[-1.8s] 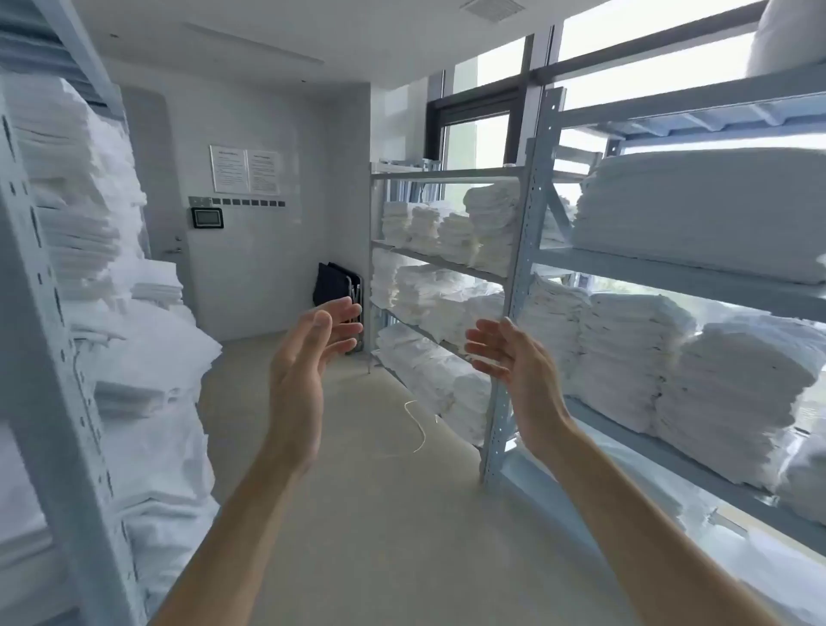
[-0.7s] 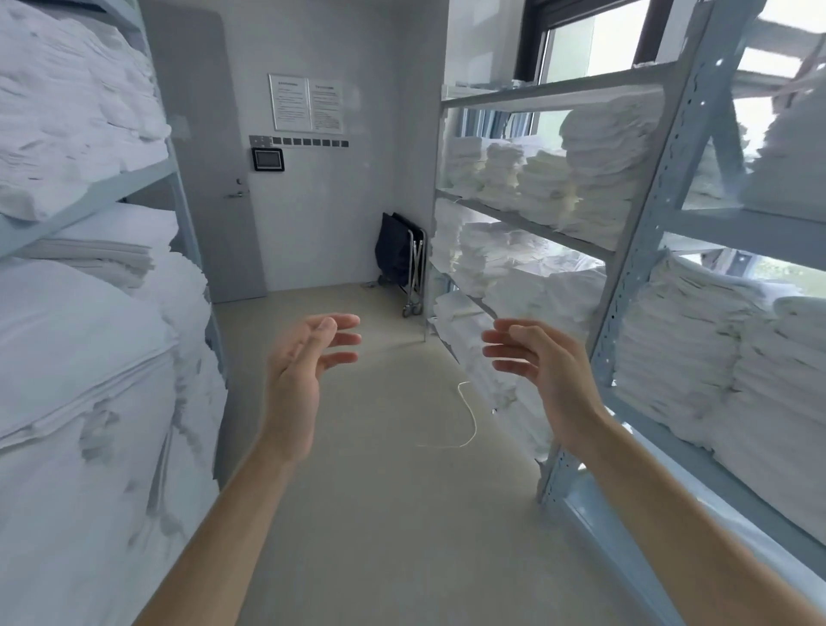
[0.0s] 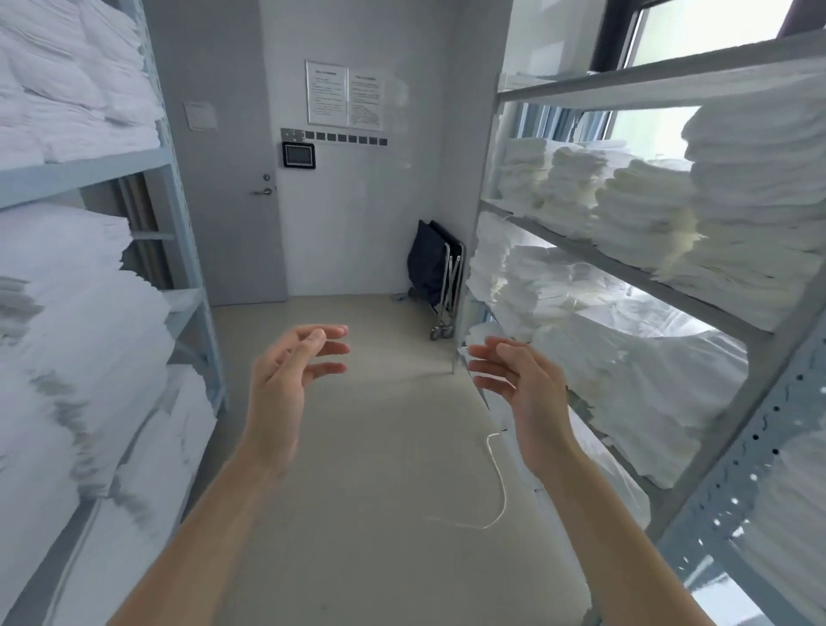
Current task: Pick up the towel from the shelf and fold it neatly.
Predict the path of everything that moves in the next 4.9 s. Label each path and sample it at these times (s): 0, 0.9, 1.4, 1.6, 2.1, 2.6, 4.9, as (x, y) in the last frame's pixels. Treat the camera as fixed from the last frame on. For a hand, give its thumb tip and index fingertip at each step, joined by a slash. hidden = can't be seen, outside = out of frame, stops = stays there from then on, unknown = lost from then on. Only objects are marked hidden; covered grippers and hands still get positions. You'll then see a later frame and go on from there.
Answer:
white hand towel: hidden (130, 294) (130, 294) (130, 294) (130, 294) (130, 294) (197, 266)
left hand: (318, 335)/(345, 335) (264, 224)/(276, 228) (231, 214)/(239, 216) (215, 210)/(221, 211) (189, 232)/(192, 233) (163, 252)/(164, 255) (184, 231)/(184, 239)
right hand: (500, 352)/(480, 342) (329, 228)/(322, 227) (282, 212)/(275, 212) (261, 203)/(254, 204) (225, 220)/(219, 223) (190, 246)/(187, 250) (182, 243)/(177, 243)

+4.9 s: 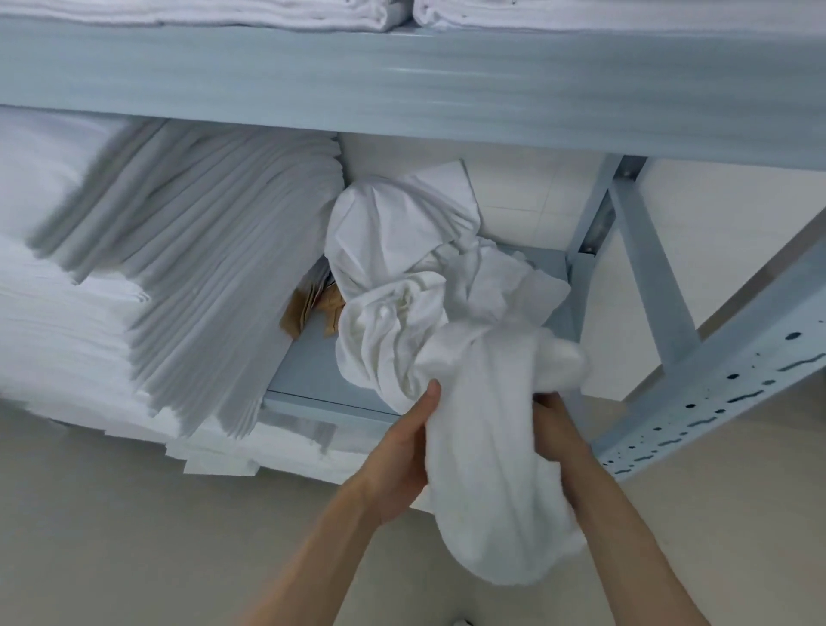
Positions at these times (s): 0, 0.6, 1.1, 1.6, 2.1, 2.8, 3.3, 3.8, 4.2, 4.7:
white hand towel: (497, 445) (387, 512) (326, 571) (350, 579) outside outside outside outside outside (549, 618)
left hand: (446, 381)/(476, 391) (285, 455)/(305, 434) (210, 510)/(283, 495) (235, 510)/(277, 481) (321, 519)/(383, 490) outside outside outside/(495, 595) (468, 624)/outside (421, 519)/(416, 483)
right hand: (508, 389)/(493, 378) (462, 546)/(444, 549) outside outside outside outside outside outside outside outside

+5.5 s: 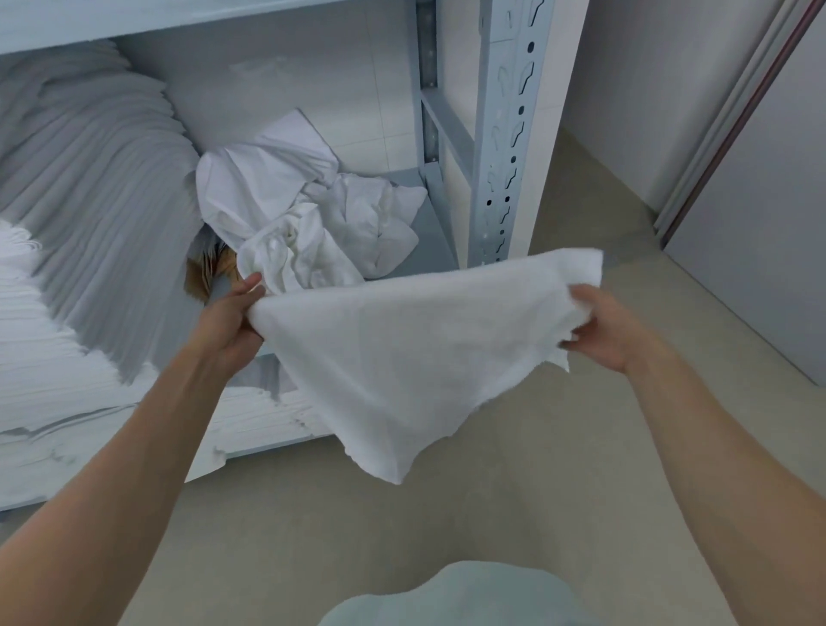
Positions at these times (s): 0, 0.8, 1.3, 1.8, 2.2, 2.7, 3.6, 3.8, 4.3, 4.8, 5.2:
white hand towel: (416, 348) (409, 394) (416, 382) (418, 370) (411, 370) (431, 402) (430, 406) (420, 425) (422, 413) (413, 385) (398, 388)
left hand: (269, 292)/(271, 274) (266, 325)/(273, 325) (291, 336)/(287, 327) (290, 337)/(276, 330) (289, 329)/(272, 331) (340, 329)/(332, 346) (432, 322)/(431, 338) (444, 317)/(432, 342) (437, 354)/(446, 330) (385, 337)/(411, 312) (331, 320)/(346, 300)
right hand: (562, 290)/(550, 288) (561, 324)/(566, 337) (530, 318)/(539, 309) (550, 322)/(562, 322) (570, 303)/(579, 323) (542, 320)/(554, 351) (440, 326)/(438, 335) (432, 352)/(424, 355) (440, 367)/(408, 354) (461, 345)/(444, 318) (471, 339)/(477, 326)

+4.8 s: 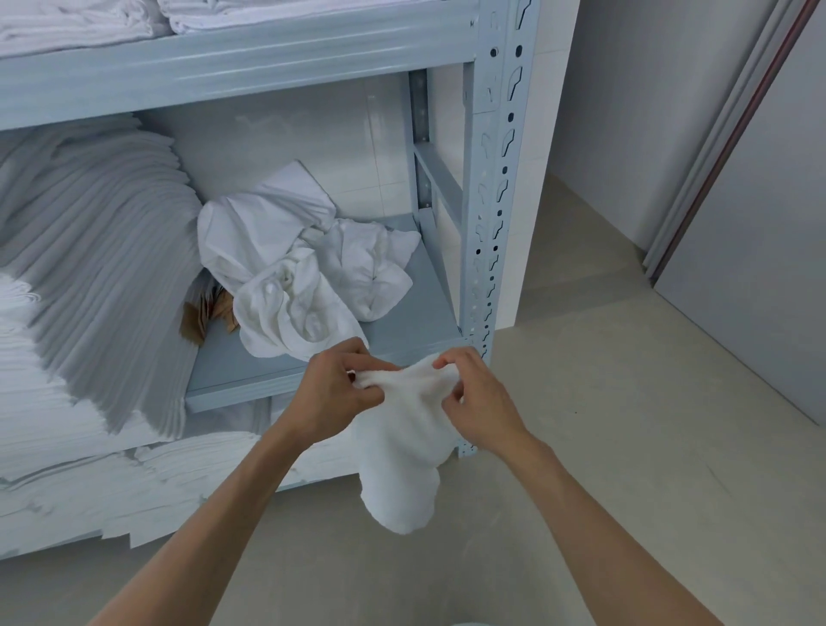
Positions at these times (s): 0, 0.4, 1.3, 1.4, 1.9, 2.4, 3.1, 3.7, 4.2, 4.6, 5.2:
white hand towel: (404, 439) (389, 442) (327, 445) (310, 455) (286, 432) (252, 499) (256, 448) (274, 419) (252, 403) (270, 441) (268, 460)
left hand: (376, 390)/(401, 366) (323, 372)/(338, 354) (289, 442)/(267, 396) (287, 455)/(271, 419) (288, 503)/(296, 457) (208, 411)/(234, 406) (176, 359)/(166, 372) (229, 433)/(227, 388) (117, 330)/(141, 313) (143, 389)/(221, 401) (206, 461)/(226, 436)
right hand: (453, 396)/(435, 369) (462, 390)/(468, 376) (232, 370)/(301, 358) (206, 379)/(280, 363) (179, 337)/(256, 321) (371, 419)/(330, 455) (337, 341)/(341, 363) (327, 409)/(325, 359) (375, 278)/(340, 306) (307, 402)/(300, 409) (319, 442)/(332, 421)

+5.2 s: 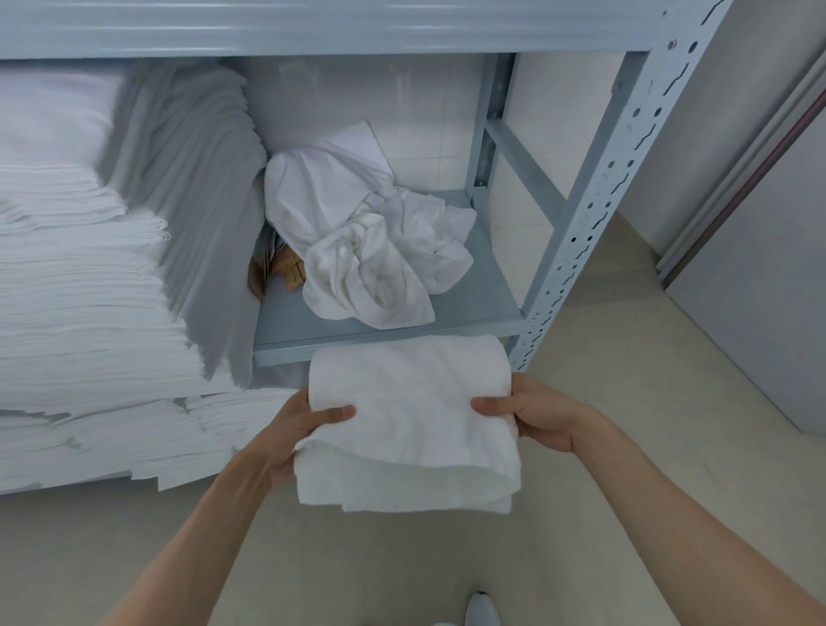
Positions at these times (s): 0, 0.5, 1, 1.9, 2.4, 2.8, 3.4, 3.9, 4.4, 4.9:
white hand towel: (410, 419) (410, 372) (400, 372) (423, 344) (484, 314) (469, 293) (468, 297) (455, 295) (469, 295) (469, 295)
left hand: (357, 415)/(357, 393) (335, 370)/(340, 338) (325, 379)/(329, 368) (372, 327)/(373, 317) (459, 293)/(438, 292) (447, 282)/(424, 278) (464, 297)/(460, 280) (424, 293)/(419, 278) (358, 307)/(355, 304) (310, 298)/(313, 304)
right hand: (471, 407)/(463, 388) (489, 366)/(475, 343) (487, 357)/(472, 345) (504, 327)/(485, 335) (543, 300)/(540, 302) (520, 283)/(526, 275) (486, 303)/(488, 281) (482, 299)/(477, 268) (403, 305)/(396, 299) (364, 292)/(368, 282)

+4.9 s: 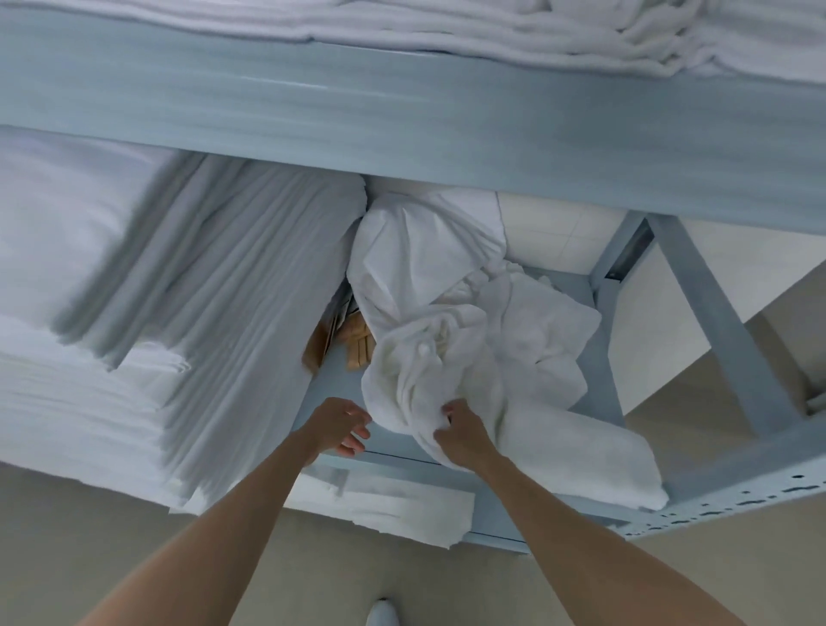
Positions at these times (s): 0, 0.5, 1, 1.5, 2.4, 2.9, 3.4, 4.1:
white hand towel: (432, 374) (377, 371) (414, 396) (413, 470) outside outside outside outside
right hand: (437, 427)/(445, 406) (328, 413)/(309, 407) (462, 360)/(431, 368) (433, 463)/(407, 446) outside/(402, 609) outside/(513, 616) outside outside

